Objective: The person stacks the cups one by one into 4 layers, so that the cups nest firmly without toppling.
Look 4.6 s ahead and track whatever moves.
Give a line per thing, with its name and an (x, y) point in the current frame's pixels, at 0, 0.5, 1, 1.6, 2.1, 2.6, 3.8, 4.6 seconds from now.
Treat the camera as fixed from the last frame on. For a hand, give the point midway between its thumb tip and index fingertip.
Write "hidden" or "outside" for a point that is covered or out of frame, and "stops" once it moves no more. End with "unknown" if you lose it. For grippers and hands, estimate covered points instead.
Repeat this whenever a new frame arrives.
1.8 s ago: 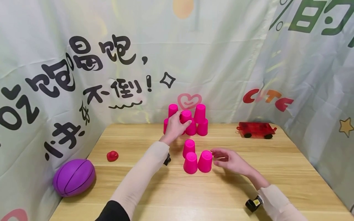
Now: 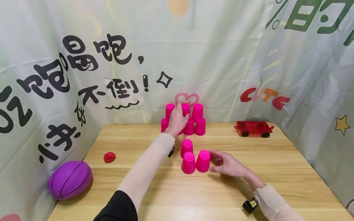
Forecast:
pink plastic cup: (203, 161) (203, 161) (203, 161) (203, 161) (203, 155) (203, 147) (199, 112) (196, 99)
left hand: (189, 108) (190, 107) (193, 107) (187, 134) (187, 146) stops
right hand: (211, 162) (210, 161) (208, 162) (207, 161) (208, 155) (207, 148) (204, 113) (199, 99)

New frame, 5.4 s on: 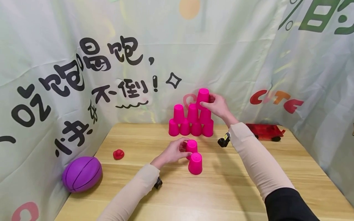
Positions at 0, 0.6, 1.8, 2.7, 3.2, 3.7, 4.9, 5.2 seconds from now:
pink plastic cup: (191, 147) (192, 147) (192, 147) (186, 139) (186, 130) (186, 119) (186, 101) (187, 99)
left hand: (195, 148) (195, 148) (195, 148) (190, 137) (189, 129) (189, 116) (189, 98) (190, 96)
right hand: (206, 100) (205, 100) (210, 98) (214, 129) (214, 143) (209, 156) (199, 167) (199, 167)

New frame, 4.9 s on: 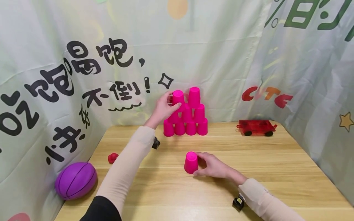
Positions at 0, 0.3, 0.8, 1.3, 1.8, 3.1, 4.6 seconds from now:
pink plastic cup: (191, 163) (191, 163) (191, 163) (191, 163) (191, 163) (191, 163) (198, 118)
left hand: (181, 98) (182, 96) (182, 94) (182, 94) (182, 95) (170, 112) (171, 121)
right hand: (194, 166) (194, 166) (194, 167) (194, 167) (194, 167) (194, 167) (199, 124)

